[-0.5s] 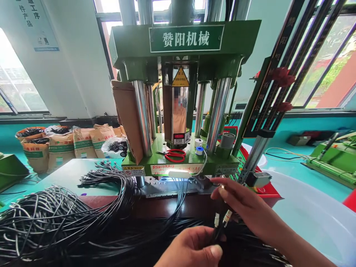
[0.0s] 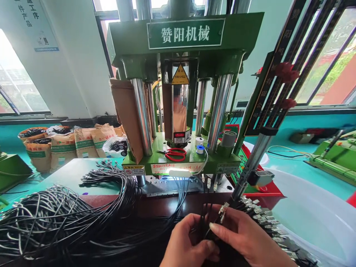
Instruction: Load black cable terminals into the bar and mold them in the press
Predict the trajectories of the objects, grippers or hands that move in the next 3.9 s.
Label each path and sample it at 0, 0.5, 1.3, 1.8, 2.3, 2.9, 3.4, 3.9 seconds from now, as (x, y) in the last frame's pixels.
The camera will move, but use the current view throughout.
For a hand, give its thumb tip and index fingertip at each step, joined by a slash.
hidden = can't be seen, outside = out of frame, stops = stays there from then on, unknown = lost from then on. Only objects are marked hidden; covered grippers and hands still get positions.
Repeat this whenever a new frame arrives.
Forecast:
bunch of black cables with metal terminals: (209, 226) (206, 225) (214, 228) (215, 231) (217, 232) (214, 231) (214, 232) (205, 232)
left hand: (221, 244)/(212, 229) (210, 232)/(211, 226) (216, 240)/(208, 239) (217, 241)/(209, 240) (218, 235)/(209, 240) (212, 236)/(204, 241) (219, 239)/(215, 241) (218, 238)/(215, 247)
right hand: (209, 225)/(200, 210) (212, 217)/(211, 202) (220, 197)/(219, 203) (224, 202)/(221, 203) (220, 205)/(218, 210) (217, 205)/(215, 197) (213, 212)/(218, 188) (206, 229)/(198, 208)

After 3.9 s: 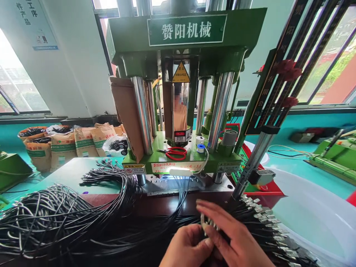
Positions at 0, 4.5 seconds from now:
bunch of black cables with metal terminals: (207, 231) (220, 259)
left hand: (220, 238)/(217, 247) (237, 262)/outside

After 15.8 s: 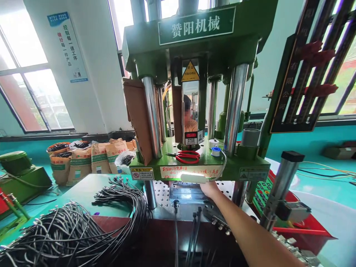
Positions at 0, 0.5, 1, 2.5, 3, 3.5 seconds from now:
bunch of black cables with metal terminals: (211, 248) (211, 248) (213, 247) (192, 227) (190, 218) (190, 216)
metal terminal holder bar: (221, 223) (221, 223) (215, 220) (193, 184) (192, 183) hidden

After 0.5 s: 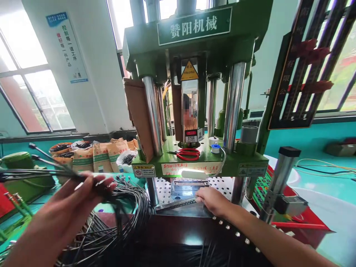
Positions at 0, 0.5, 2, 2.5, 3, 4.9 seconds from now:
bunch of black cables with metal terminals: (220, 248) (213, 239) (192, 220) (190, 213) (190, 210) (195, 216)
metal terminal holder bar: (236, 231) (213, 211) (193, 180) (192, 179) hidden hidden
right hand: (196, 197)/(198, 198) (216, 209)/(214, 208) (202, 172)/(201, 170) (201, 172)/(201, 169) (197, 171)/(197, 168) unknown

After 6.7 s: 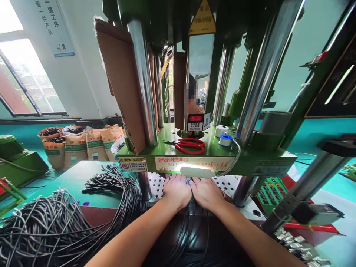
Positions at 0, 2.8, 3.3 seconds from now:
bunch of black cables with metal terminals: (192, 222) (189, 220) (188, 217)

